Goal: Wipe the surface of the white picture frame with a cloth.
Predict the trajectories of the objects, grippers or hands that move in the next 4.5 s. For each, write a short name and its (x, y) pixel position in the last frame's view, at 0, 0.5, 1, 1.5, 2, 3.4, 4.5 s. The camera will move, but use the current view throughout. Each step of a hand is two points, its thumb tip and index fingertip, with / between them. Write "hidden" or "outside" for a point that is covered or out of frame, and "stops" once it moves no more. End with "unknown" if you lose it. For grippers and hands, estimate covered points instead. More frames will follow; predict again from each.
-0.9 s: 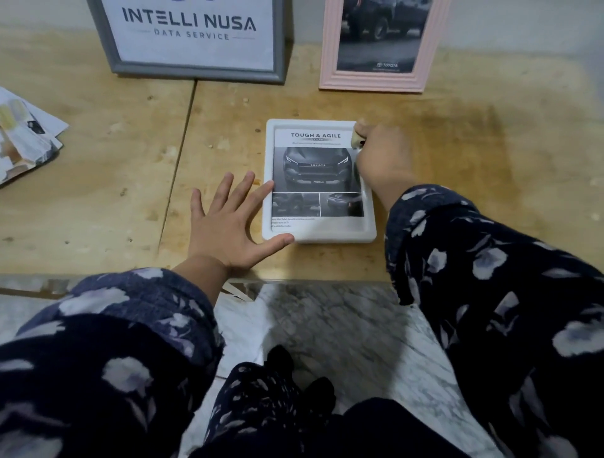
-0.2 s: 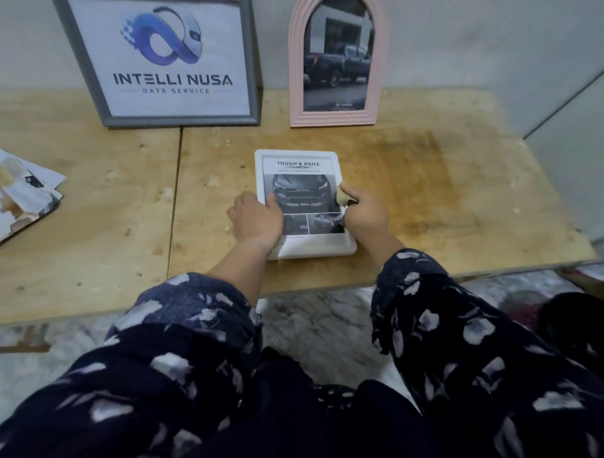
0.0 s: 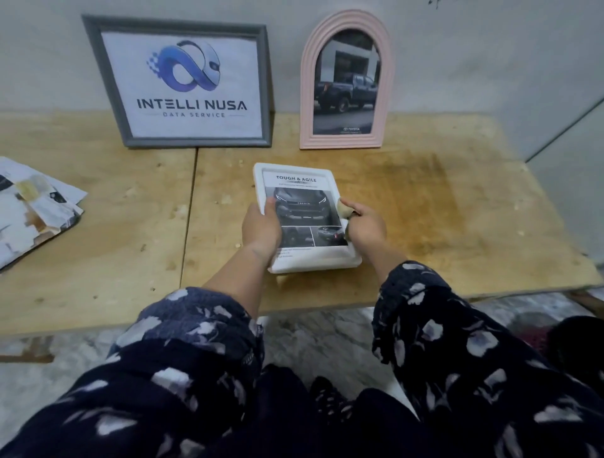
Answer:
white picture frame: (306, 217) (91, 126) outside outside outside (460, 86) (476, 103)
small tan cloth: (344, 210) (200, 133) (89, 172) (79, 174) (117, 169) (117, 169) hidden
left hand: (267, 194)/(267, 204) (19, 146)/(37, 153) outside outside outside (417, 25)/(441, 85) (441, 68)/(458, 89)
right hand: (361, 224)/(342, 197) (210, 126)/(170, 109) (96, 148)/(42, 139) (95, 164)/(71, 160) (69, 92)/(55, 87) (506, 87)/(497, 80) (495, 125)/(497, 98)

